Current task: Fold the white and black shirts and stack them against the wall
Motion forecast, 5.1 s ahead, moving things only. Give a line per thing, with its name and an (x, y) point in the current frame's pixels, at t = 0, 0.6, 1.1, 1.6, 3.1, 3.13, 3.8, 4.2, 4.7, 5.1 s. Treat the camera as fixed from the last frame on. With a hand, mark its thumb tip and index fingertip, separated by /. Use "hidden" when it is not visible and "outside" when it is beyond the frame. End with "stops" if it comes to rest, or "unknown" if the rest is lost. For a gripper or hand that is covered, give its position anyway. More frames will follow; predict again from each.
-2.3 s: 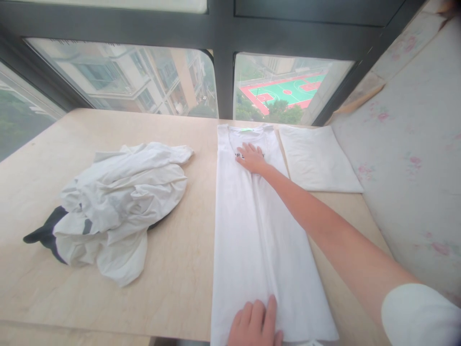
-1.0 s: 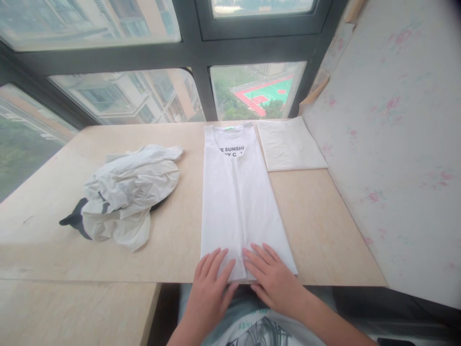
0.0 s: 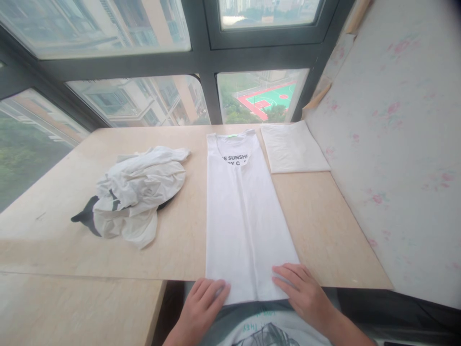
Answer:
white T-shirt with SUNSHINE lettering: (245, 210) (245, 219) (235, 199) (236, 176) (239, 189) (238, 189) (245, 195) hidden (319, 75) (297, 134)
left hand: (216, 297)/(229, 289) (212, 308)/(224, 303) (205, 241)/(217, 240) unknown
right hand: (291, 284)/(274, 281) (306, 292)/(289, 296) (299, 226)/(287, 230) (250, 134)/(251, 132) (282, 215)/(283, 211) (280, 214)/(282, 211) (286, 208)/(280, 216) (385, 168)/(379, 186) (420, 38)/(408, 44) (324, 150)/(324, 152)

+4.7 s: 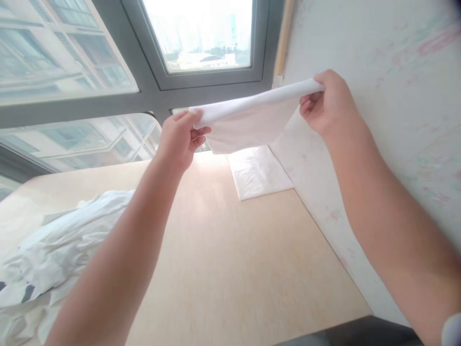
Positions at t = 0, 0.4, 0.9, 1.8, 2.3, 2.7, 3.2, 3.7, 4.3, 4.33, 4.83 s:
white T-shirt with SUNSHINE lettering: (251, 119) (253, 166) (247, 166) (240, 130) (245, 123) (246, 167) (246, 170) (250, 172) stops
left hand: (200, 114)/(204, 117) (238, 183)/(235, 188) (228, 187)/(227, 191) (182, 101)/(183, 102) (203, 108)/(201, 109) (226, 181)/(224, 182) (224, 197)/(224, 199) (227, 210)/(230, 199) (220, 264)/(225, 249) (220, 265)/(225, 249) (221, 269)/(226, 253)
right hand: (322, 86)/(314, 91) (285, 172)/(286, 173) (275, 182)/(277, 183) (293, 82)/(292, 86) (291, 91)/(289, 94) (280, 175)/(279, 177) (284, 189)/(282, 194) (248, 191)/(248, 182) (252, 192)/(253, 182) (252, 193)/(254, 183) (254, 200)/(256, 190)

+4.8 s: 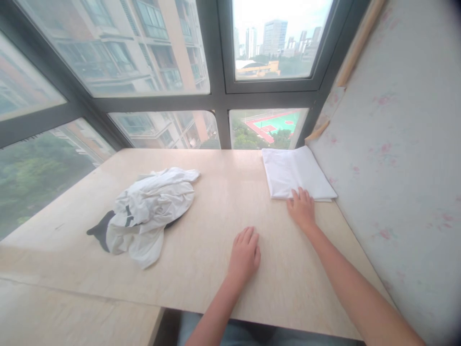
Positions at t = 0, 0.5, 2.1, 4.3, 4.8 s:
white T-shirt with 1977 print: (155, 197) (155, 197) (217, 208) (246, 222) (250, 226)
left hand: (255, 248)/(260, 237) (256, 249)/(260, 239) (177, 140)/(167, 135) (255, 267)/(257, 250) (242, 285)/(246, 266)
right hand: (290, 200)/(293, 191) (290, 219)/(291, 208) (291, 219)/(291, 209) (262, 239)/(256, 234) (198, 231)/(198, 237)

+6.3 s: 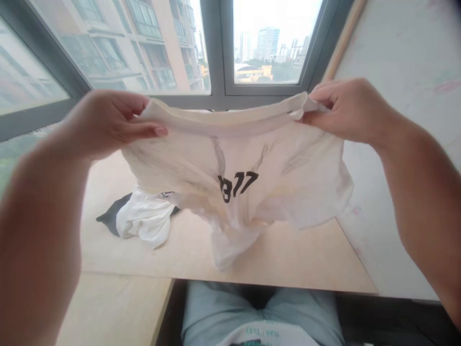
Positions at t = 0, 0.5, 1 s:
white T-shirt with 1977 print: (238, 183) (232, 189) (230, 193)

